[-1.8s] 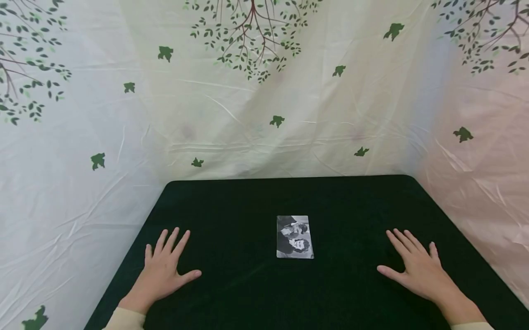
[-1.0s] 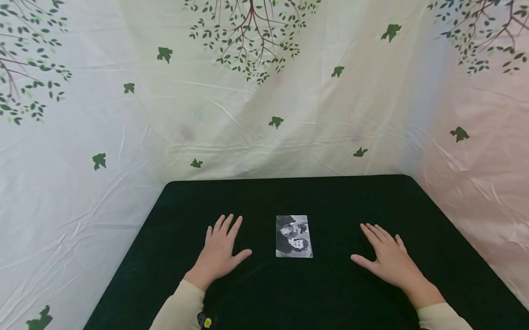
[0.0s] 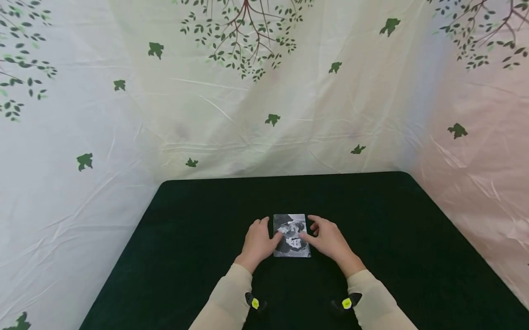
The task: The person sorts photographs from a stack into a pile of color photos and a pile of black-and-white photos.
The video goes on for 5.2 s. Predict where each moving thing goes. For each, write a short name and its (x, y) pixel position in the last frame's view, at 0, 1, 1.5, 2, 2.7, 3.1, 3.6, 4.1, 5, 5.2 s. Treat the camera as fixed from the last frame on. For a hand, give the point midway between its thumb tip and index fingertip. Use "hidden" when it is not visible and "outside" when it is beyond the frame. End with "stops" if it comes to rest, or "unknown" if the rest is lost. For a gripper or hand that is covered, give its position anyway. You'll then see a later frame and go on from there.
black-and-white photo of faces: (291, 236) (294, 239) (294, 239) (295, 238) (295, 235) (295, 233) (293, 231) (285, 233) (233, 243) (232, 244)
left hand: (276, 225) (283, 240) (282, 237) (278, 232) (279, 231) (278, 231) (277, 229) (267, 230) (218, 240) (217, 242)
right hand: (305, 225) (306, 234) (304, 236) (305, 235) (309, 224) (309, 226) (309, 226) (301, 228) (250, 237) (250, 239)

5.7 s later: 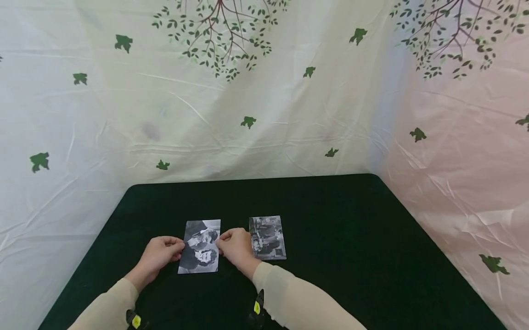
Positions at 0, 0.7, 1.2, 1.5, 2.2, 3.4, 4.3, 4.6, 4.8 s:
left hand: (185, 243) (187, 247) (187, 249) (187, 248) (197, 243) (258, 239) stops
right hand: (218, 241) (219, 241) (219, 241) (219, 241) (233, 228) (287, 225) (281, 233) stops

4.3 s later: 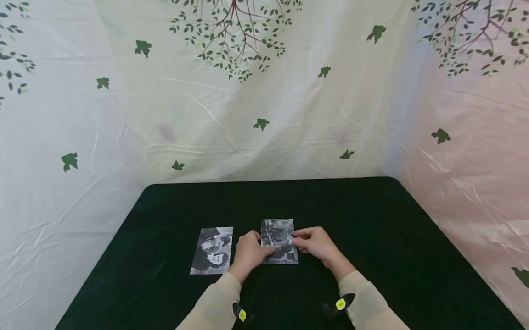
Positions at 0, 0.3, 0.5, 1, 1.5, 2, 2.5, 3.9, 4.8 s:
gray black-and-white photo of a group scene: (279, 241) (279, 241) (279, 241) (278, 240) (278, 239) (279, 238) (280, 234) (246, 236) (211, 243)
left hand: (268, 243) (268, 243) (268, 243) (266, 243) (265, 243) (266, 241) (266, 234) (228, 236) (197, 243)
right hand: (293, 237) (293, 237) (293, 237) (292, 238) (291, 238) (295, 235) (298, 227) (264, 231) (230, 237)

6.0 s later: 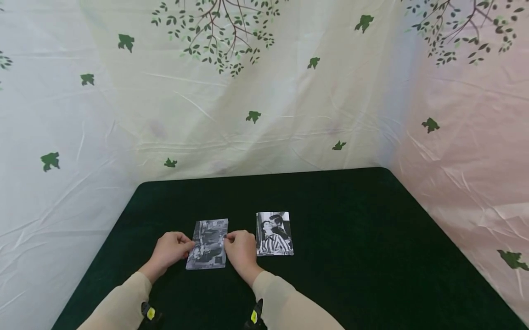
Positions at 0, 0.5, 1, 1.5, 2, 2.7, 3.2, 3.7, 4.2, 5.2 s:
left hand: (194, 245) (194, 245) (195, 247) (196, 248) (197, 247) (253, 235) (262, 235) stops
right hand: (226, 237) (227, 238) (227, 239) (228, 240) (229, 240) (296, 226) (291, 230) (289, 232) stops

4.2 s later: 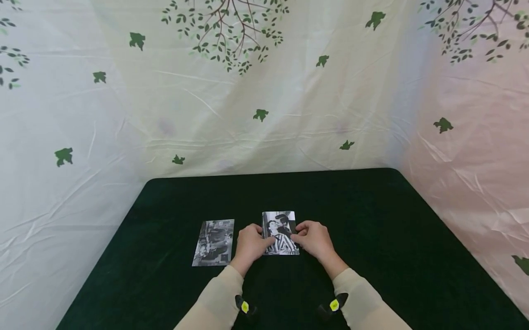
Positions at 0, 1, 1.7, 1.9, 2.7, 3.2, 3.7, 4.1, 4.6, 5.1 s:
black-and-white photo of a couple with striped shirt: (280, 233) (279, 232) (279, 231) (279, 230) (280, 226) (275, 229) (272, 229) (272, 228) (261, 229) (239, 235)
left hand: (269, 235) (267, 235) (266, 235) (265, 235) (268, 230) (261, 223) (259, 221) (256, 221) (244, 224) (222, 230)
right hand: (295, 233) (294, 233) (295, 232) (295, 232) (296, 222) (292, 226) (290, 228) (289, 226) (279, 227) (257, 233)

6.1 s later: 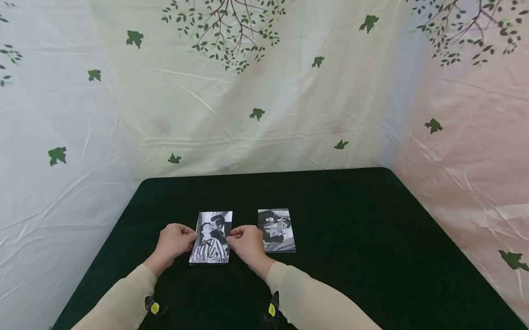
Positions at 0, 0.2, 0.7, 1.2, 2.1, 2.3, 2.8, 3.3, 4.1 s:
left hand: (197, 236) (197, 238) (196, 236) (197, 237) (197, 237) (198, 238) (197, 238) (211, 230) (263, 226)
right hand: (228, 236) (228, 237) (227, 236) (227, 235) (227, 236) (228, 236) (227, 236) (270, 215) (290, 224)

